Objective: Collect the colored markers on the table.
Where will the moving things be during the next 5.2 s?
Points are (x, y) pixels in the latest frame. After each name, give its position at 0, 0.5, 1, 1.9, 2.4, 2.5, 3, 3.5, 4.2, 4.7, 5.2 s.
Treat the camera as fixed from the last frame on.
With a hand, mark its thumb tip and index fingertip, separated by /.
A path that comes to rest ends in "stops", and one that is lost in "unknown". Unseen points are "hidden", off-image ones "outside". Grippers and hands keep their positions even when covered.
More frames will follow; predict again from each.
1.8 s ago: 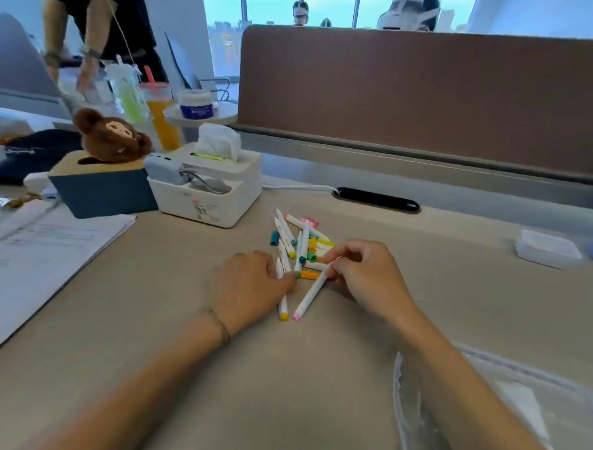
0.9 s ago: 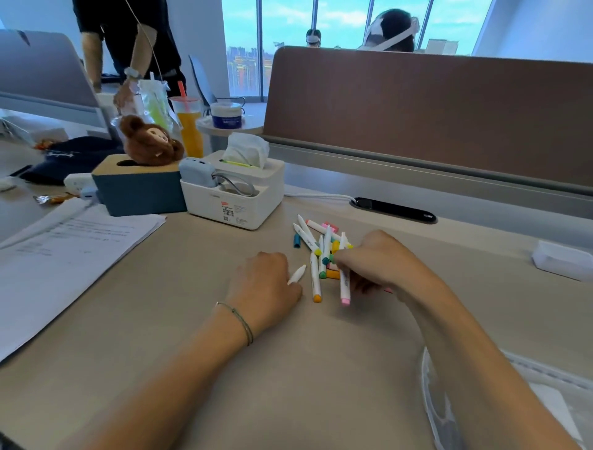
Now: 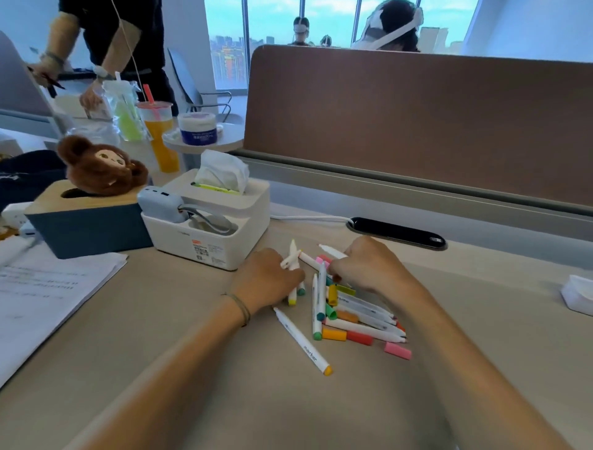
bunch of white markers with yellow, green and red ends: (293, 271) (271, 263) (297, 253) (225, 288) (317, 275) (322, 279) (270, 276) (271, 273) (286, 278) (380, 281) (334, 246)
bunch of white markers with pink, orange and teal ends: (334, 252) (321, 249) (364, 250) (291, 284) (398, 269) (393, 264) (329, 243) (326, 241) (388, 243) (475, 291) (428, 303)
left hand: (301, 267)/(285, 279) (294, 254)/(295, 266) (307, 257)/(288, 248) (247, 276)/(252, 278) (334, 292)/(308, 281) (335, 299)/(308, 276) (290, 266)/(283, 274) (298, 256)/(289, 270) (312, 266)/(308, 273) (374, 292)/(372, 281) (343, 245)/(336, 258)
right hand: (328, 266)/(343, 274) (317, 257)/(328, 269) (344, 258)/(349, 256) (288, 314)/(305, 311) (382, 273)/(379, 271) (379, 270)/(377, 268) (326, 266)/(339, 258) (323, 262)/(340, 258) (369, 253)/(368, 255) (454, 272)/(440, 270) (405, 325)/(420, 329)

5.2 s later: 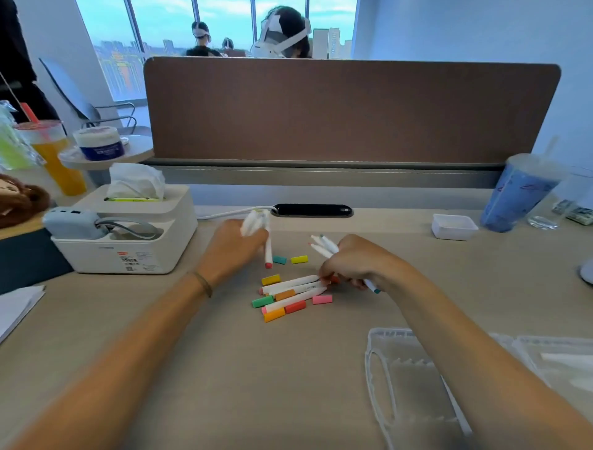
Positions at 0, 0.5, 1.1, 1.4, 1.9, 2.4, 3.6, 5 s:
bunch of white markers with yellow, green and red ends: (258, 228) (231, 258) (289, 244) (295, 253) (239, 253) (215, 260) (68, 299) (49, 315)
bunch of white markers with pink, orange and teal ends: (335, 254) (304, 261) (359, 259) (366, 260) (319, 263) (310, 249) (122, 289) (98, 310)
handful of marker caps (blue, pink, yellow, green, red): hidden hidden (274, 295) (274, 295) (274, 295) (274, 295) (274, 295) (211, 269)
left hand: (264, 225)/(262, 238) (253, 244)/(256, 247) (294, 263)/(275, 249) (298, 269)/(280, 255) (253, 230)/(261, 240) (237, 232)/(231, 245) (95, 288)/(82, 298) (198, 275)/(197, 254)
right hand: (323, 276)/(333, 275) (302, 282)/(316, 273) (338, 239)/(339, 249) (334, 263)/(345, 261) (292, 272)/(307, 278) (291, 241)/(288, 243) (97, 277)/(113, 280) (220, 251)/(204, 256)

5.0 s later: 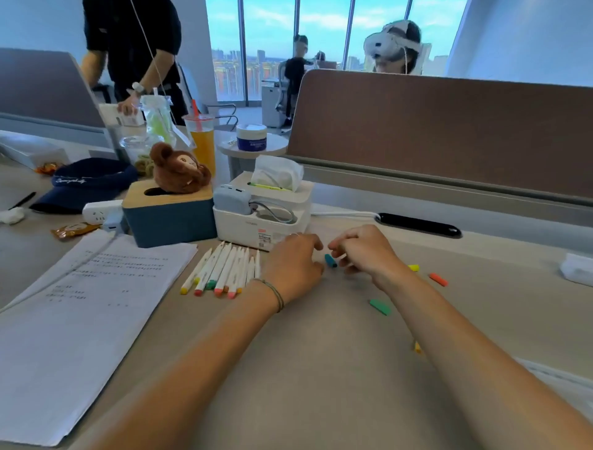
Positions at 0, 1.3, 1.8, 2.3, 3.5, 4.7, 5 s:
handful of marker caps (blue, pink, yellow, green, red): (331, 261) (378, 285) (364, 239) (359, 253) (373, 275) (393, 300) (409, 333)
handful of marker caps (coral, teal, lime, orange, pink): (419, 271) (386, 224) (405, 239) (402, 262) (408, 265) (442, 279) (472, 278)
left hand: (323, 263)/(321, 245) (364, 231)/(360, 228) (371, 236)/(362, 240) (370, 227)/(368, 248) (387, 271)/(370, 285) (404, 264)/(391, 288) (441, 330)/(395, 328)
right hand: (343, 247)/(328, 248) (377, 226)/(377, 217) (385, 247)/(389, 251) (378, 261)/(389, 267) (392, 266)/(401, 269) (419, 271)/(438, 280) (440, 257)/(441, 274)

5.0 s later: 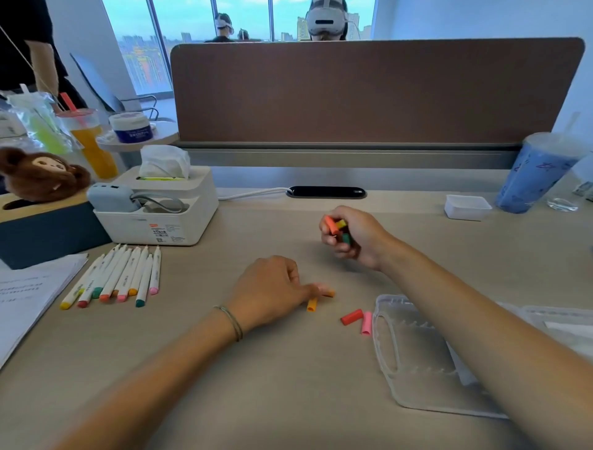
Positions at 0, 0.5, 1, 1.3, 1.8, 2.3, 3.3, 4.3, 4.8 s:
handful of marker caps (blue, pink, yellow, green, red): (298, 293) (301, 285) (287, 302) (330, 308) (330, 289) (275, 287) hidden (169, 336) hidden
handful of marker caps (coral, teal, lime, orange, pink): (338, 230) (335, 267) (338, 267) (411, 269) (374, 319) (318, 284) hidden (188, 330) hidden
left hand: (328, 284)/(291, 291) (303, 272)/(301, 292) (305, 255)/(291, 291) (365, 317)/(340, 308) (335, 279)/(338, 294) (283, 244)/(290, 273) (175, 264)/(188, 264) (321, 322)/(330, 309) unknown
right hand: (328, 217)/(327, 232) (312, 279)/(326, 275) (333, 248)/(332, 267) (393, 231)/(402, 260) (353, 333)/(371, 308) (316, 275)/(316, 285) (205, 262)/(189, 273) (348, 316)/(332, 324) unknown

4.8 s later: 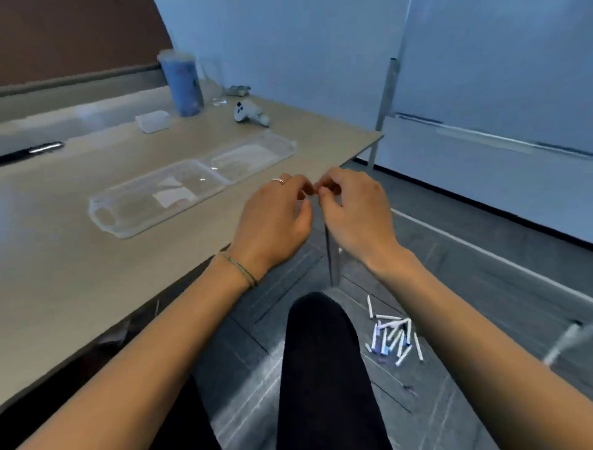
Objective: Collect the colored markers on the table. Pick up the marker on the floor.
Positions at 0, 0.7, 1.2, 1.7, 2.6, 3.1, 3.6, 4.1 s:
bunch of white markers with gray, purple and blue ends: (382, 330) (382, 330) (382, 330) (366, 303) (388, 314) stops
bunch of white markers with dark and blue ends: (402, 338) (402, 338) (402, 338) (382, 317) (416, 321) (418, 329) (404, 326) (409, 331)
left hand: (308, 199)/(312, 190) (386, 254)/(389, 256) (369, 295)/(367, 298) (369, 299)/(365, 303) (390, 313)/(386, 314) (390, 310)/(387, 314) (393, 312)/(392, 315) (393, 313)/(392, 314)
right hand: (324, 186)/(316, 190) (415, 256)/(410, 260) (401, 306)/(396, 307) (390, 309)/(390, 316) (414, 316)/(411, 317) (411, 326)/(414, 332) (406, 329)/(410, 329) (405, 330)/(412, 332)

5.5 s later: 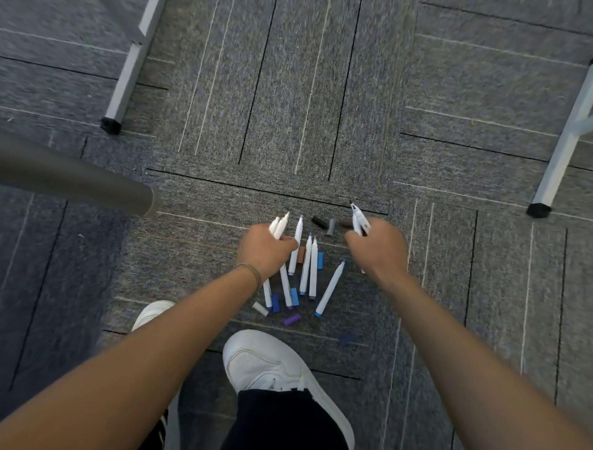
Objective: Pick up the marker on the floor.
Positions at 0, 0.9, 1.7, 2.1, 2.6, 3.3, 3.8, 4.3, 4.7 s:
bunch of white markers with gray, purple and blue ends: (278, 228) (272, 262) (302, 252) (253, 273) (244, 266) (252, 263) (237, 276) (196, 237) hidden
bunch of white markers with dark and blue ends: (359, 221) (341, 262) (351, 260) (321, 255) (312, 257) (306, 255) (287, 254) (293, 236) hidden
left hand: (291, 241)/(283, 244) (287, 254)/(293, 254) (311, 261)/(303, 268) (264, 260)/(267, 268) (265, 275)/(253, 287) (264, 271)/(259, 285) (258, 275)/(248, 276) (232, 261)/(225, 275) unknown
right hand: (351, 235)/(356, 244) (327, 274)/(344, 286) (329, 268)/(340, 282) (313, 261)/(329, 272) (301, 274)/(305, 280) (289, 268)/(309, 278) (279, 260)/(291, 270) (267, 266)/(260, 265) unknown

